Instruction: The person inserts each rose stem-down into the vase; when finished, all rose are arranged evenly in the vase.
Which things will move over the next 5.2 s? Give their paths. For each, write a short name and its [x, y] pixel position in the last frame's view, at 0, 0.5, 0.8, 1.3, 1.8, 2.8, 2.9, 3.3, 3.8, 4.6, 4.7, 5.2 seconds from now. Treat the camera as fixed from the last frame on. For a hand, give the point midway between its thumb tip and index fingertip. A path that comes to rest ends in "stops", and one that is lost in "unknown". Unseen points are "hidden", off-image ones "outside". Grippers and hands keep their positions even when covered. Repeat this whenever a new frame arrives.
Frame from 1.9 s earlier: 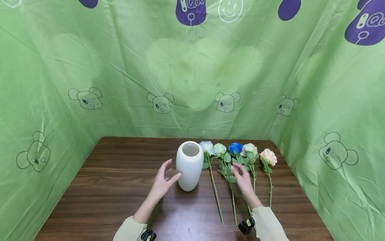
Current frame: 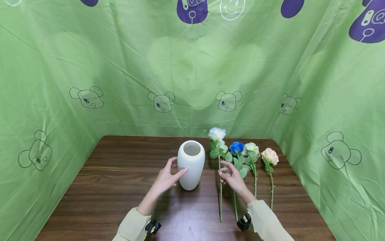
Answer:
pale blue-white rose: [217, 135] [233, 116] [246, 104] [262, 91] [280, 78] [192, 91] [190, 96] [185, 108] [173, 131] [178, 134] stops
right hand: [219, 168] [228, 154] [234, 145] [240, 130] [242, 115] [197, 140] [195, 142] [191, 148] [190, 151] [215, 155] [218, 158] [228, 167]

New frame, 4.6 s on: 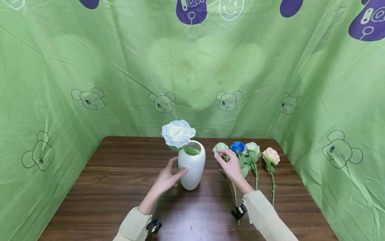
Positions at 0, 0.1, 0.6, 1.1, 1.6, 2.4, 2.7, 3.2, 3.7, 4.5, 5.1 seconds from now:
light green rose: [221, 148] [221, 148] [221, 148] [221, 149] [220, 149] [224, 131] [227, 121] [239, 101] [269, 84] [249, 77] [184, 96]
right hand: [215, 154] [218, 157] [229, 167] [231, 171] [227, 171] [227, 159] [229, 153] [235, 140] [247, 122] [224, 121] [197, 138]

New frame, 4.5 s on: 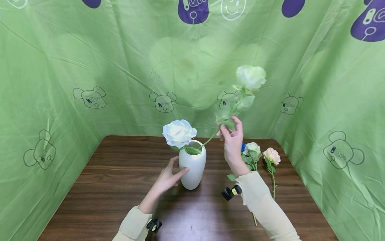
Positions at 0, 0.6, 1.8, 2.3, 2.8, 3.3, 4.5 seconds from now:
light green rose: [251, 78] [185, 95] [185, 117] stops
right hand: [225, 121] [198, 138] [196, 146] [214, 145] [225, 156] [235, 164] [243, 174]

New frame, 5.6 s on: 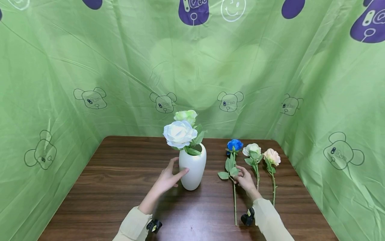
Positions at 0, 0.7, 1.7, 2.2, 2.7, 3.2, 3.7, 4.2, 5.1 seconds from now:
deep blue rose: [235, 145] [233, 133] [241, 108] [262, 93] [281, 84] [297, 80] [256, 82] [222, 103] [211, 114]
right hand: [235, 172] [231, 163] [230, 145] [239, 129] [249, 112] [254, 105] [227, 116] [206, 135] [204, 132]

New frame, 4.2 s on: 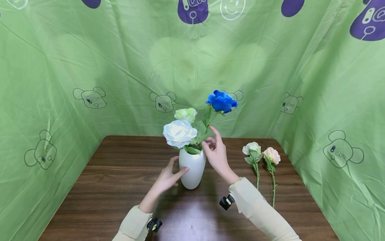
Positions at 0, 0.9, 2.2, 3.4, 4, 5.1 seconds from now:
deep blue rose: [222, 102] [211, 113] [208, 121] stops
right hand: [206, 134] [204, 131] [217, 144] [257, 164] [261, 172] [254, 168]

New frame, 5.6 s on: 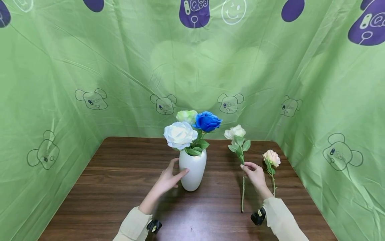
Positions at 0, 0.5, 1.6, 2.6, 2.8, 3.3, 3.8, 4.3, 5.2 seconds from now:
cream white rose: [235, 133] [229, 119] [281, 74] [205, 97] [192, 106] [202, 124] [195, 129] [198, 132] [198, 132]
right hand: [243, 166] [232, 157] [240, 122] [201, 140] [197, 147] [202, 148] [197, 147] [202, 148] [240, 152]

